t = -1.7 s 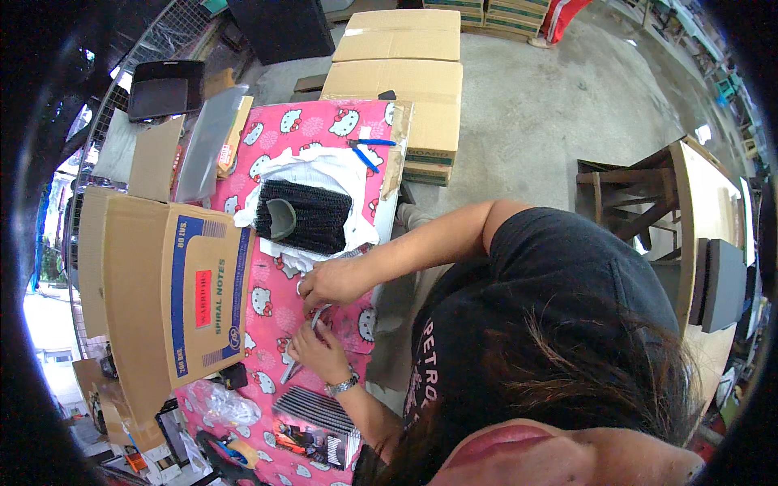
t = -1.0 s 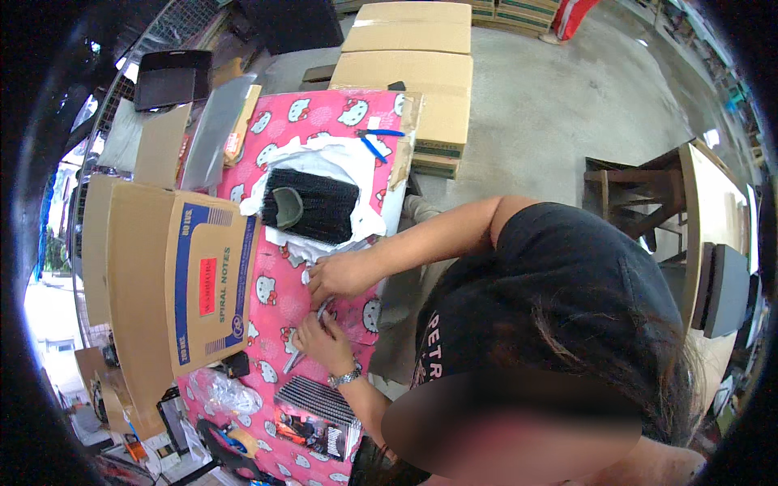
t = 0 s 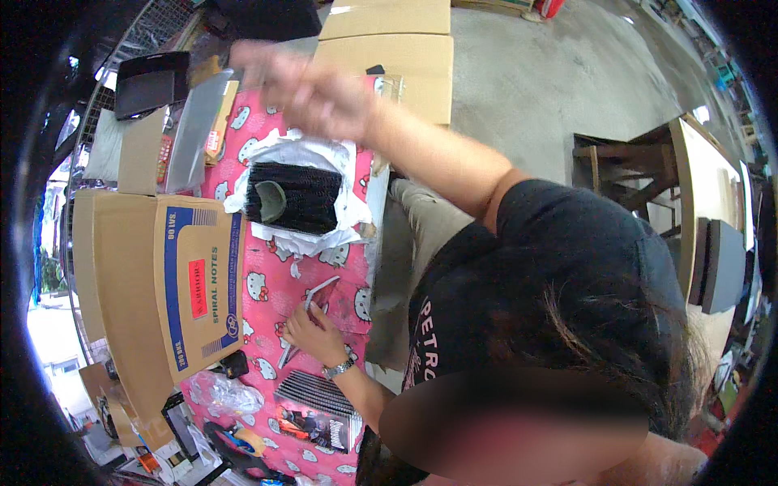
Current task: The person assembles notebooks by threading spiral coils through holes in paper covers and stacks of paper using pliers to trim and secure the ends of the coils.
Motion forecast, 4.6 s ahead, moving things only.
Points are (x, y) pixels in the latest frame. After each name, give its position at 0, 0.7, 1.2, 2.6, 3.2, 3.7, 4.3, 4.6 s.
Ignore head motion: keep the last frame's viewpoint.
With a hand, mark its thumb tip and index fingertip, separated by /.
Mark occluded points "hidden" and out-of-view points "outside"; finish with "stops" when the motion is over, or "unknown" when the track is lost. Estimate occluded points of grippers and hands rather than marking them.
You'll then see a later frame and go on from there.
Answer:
left hand: (314, 305)/(303, 306) (317, 289)/(306, 288) (313, 296)/(305, 296) stops
right hand: (288, 62)/(242, 63) outside (320, 249)/(305, 243) (314, 238)/(301, 235) (313, 233)/(299, 230) (315, 226)/(304, 224) (326, 281)/(315, 281) (321, 283)/(313, 282)

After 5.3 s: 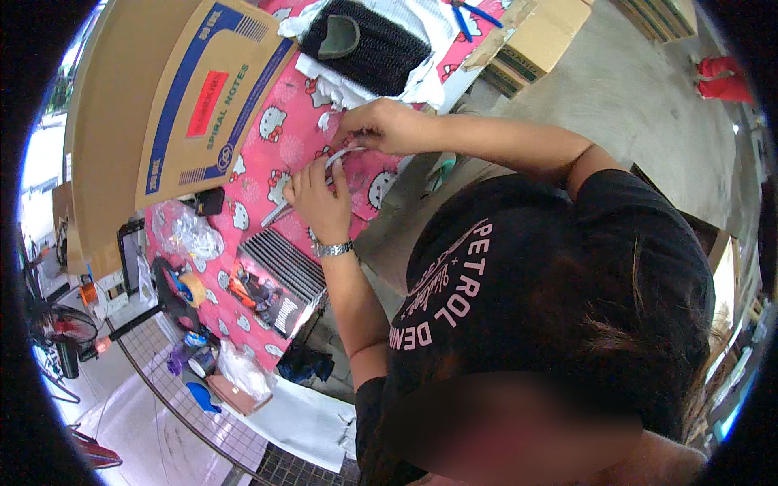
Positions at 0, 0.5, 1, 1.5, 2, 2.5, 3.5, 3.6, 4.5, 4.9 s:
single Warriors spiral notebook: (319, 177) (314, 179) (315, 174) (309, 185) (315, 179) (316, 190) (322, 183) (320, 176) (329, 170) (334, 175)
curved gray-green plastic piece: (339, 36) (339, 36) (339, 36) (339, 36) (314, 45) (278, 82) (280, 87) (280, 99) (345, 154) (348, 158)
left hand: (336, 162)/(324, 159) (334, 160)/(322, 156) (334, 163)/(320, 154) (337, 166)/(324, 159) (343, 164)/(331, 155) (341, 174)/(333, 165) (349, 172)/(323, 174) (345, 165)/(320, 170) (359, 176)/(329, 168) (363, 172)/(333, 169)
right hand: (355, 146)/(336, 144) (359, 143)/(340, 141) (360, 159)/(338, 146) (339, 135)/(319, 115) (355, 63)/(358, 29) (321, 79)/(309, 65) (291, 103)/(285, 94) (286, 107)/(278, 101) (352, 146)/(332, 153) (365, 151)/(339, 157)

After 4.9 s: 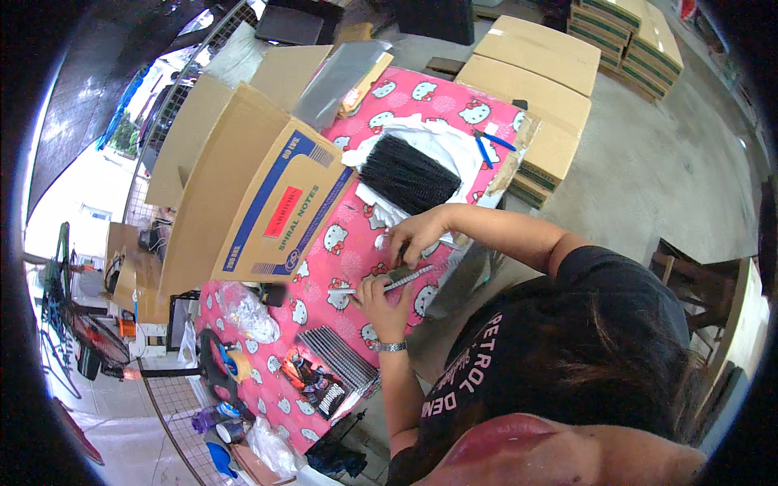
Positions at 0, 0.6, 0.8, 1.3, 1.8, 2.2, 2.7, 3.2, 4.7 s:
single Warriors spiral notebook: (387, 287) (382, 291) (382, 288) (384, 287) (382, 289) (372, 280) (355, 285) (356, 282) (307, 408)
curved gray-green plastic piece: (399, 273) (381, 280) (379, 281) (374, 276) (360, 284) (399, 159) (410, 150) hidden hidden
blue-handled pliers: (487, 142) (487, 142) (487, 142) (487, 142) (487, 142) (487, 142) (487, 142) (487, 147) (386, 309)
left hand: (410, 285)/(386, 282) (394, 288)/(368, 286) (395, 289)/(367, 285) (385, 292)/(362, 292) (367, 301)/(347, 299) (351, 316)/(344, 311) (342, 325)/(336, 322) (343, 321)/(342, 320) (259, 390)/(249, 383)
right hand: (411, 268)/(391, 272) (396, 273)/(382, 274) (393, 271)/(376, 274) (385, 275)/(372, 280) (369, 280)/(361, 286) (403, 176)/(400, 155) (407, 258)/(400, 230) (478, 131)/(486, 111) (402, 326)/(376, 322)

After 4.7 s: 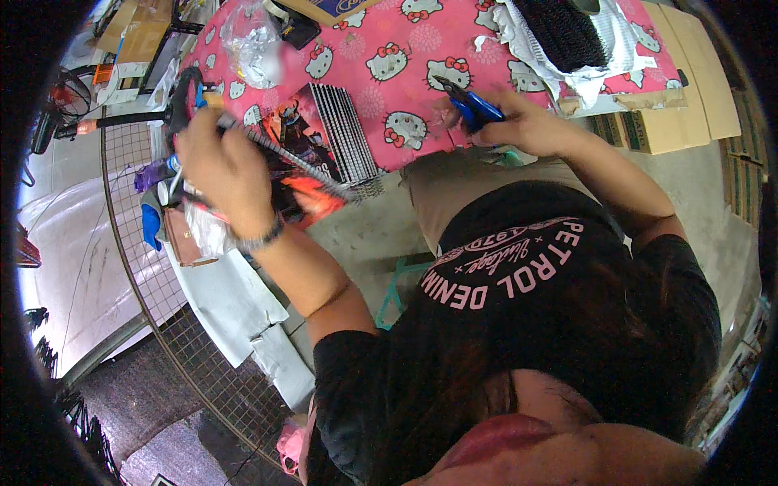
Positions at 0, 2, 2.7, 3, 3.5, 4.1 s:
single Warriors spiral notebook: (292, 176) (303, 135) stops
blue-handled pliers: (469, 104) (367, 159) (374, 154) (373, 156) (381, 154) (381, 159)
bunch of black coil offcuts: hidden (347, 198) (350, 195) (353, 196) (358, 191) (361, 191)
left hand: (231, 126)/(222, 112) (354, 186)/(353, 185) (363, 185)/(360, 187) (366, 184)/(363, 185) (372, 181)/(367, 184) (374, 182)/(370, 183)
right hand: (478, 136)/(444, 110) (385, 147)/(377, 139) (385, 142)/(374, 135) (383, 145)/(374, 138) (383, 141)/(379, 134) (393, 150)/(389, 143)

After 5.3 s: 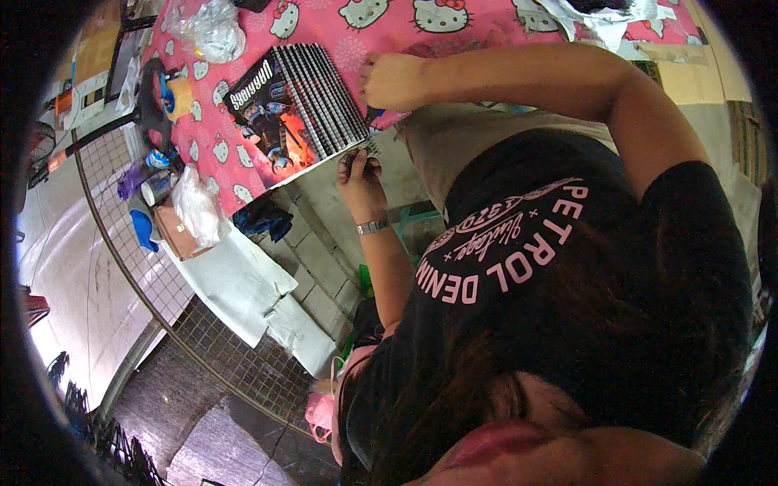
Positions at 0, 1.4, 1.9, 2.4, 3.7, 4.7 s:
blue-handled pliers: (373, 114) (373, 128) (396, 84) (404, 55) (366, 132) (368, 129)
bunch of black coil offcuts: (351, 162) (369, 162) (186, 30) hidden hidden hidden
left hand: (364, 151)/(358, 150) (378, 155)/(377, 152) (214, 9)/(205, 9) (168, 40)/(181, 42) (325, 125)/(299, 103) (336, 128)/(297, 95)
right hand: (385, 107)/(382, 97) (392, 120)/(387, 115) (417, 84)/(397, 62) (417, 67)/(399, 40) (379, 140)/(351, 131) (377, 140)/(363, 133)

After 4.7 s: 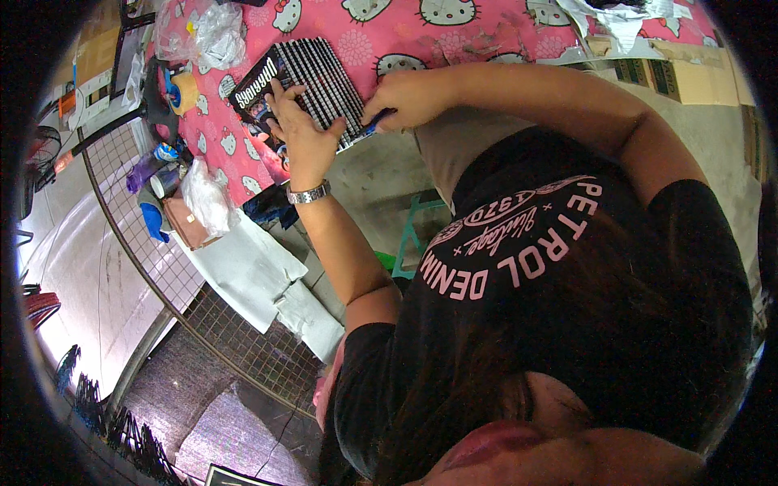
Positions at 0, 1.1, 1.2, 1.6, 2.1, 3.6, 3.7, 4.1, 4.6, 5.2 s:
single Warriors spiral notebook: (270, 107) (270, 107) (270, 107) (270, 107) (270, 107) (270, 107) (270, 107) (270, 107) (270, 107) (295, 112)
blue-handled pliers: (374, 122) (388, 117) (387, 109) (386, 117) (385, 115) (385, 107) (392, 108) (391, 115) (389, 98) (405, 2)
stack of spiral notebooks: (301, 102) (301, 102) (301, 102) (301, 102) (301, 102) (301, 102) (301, 102) (301, 102) (301, 102) (320, 106)
left hand: (343, 120)/(302, 88) (350, 119)/(305, 69) (350, 120)/(305, 70) unknown
right hand: (384, 133)/(370, 125) (390, 125)/(380, 117) (391, 123)/(381, 115) (393, 123)/(382, 115) (393, 123)/(385, 117) (391, 118)/(386, 109) (402, 118)/(390, 110) (406, 121)/(389, 112) (400, 93)/(393, 79) (292, 41)/(296, 64)

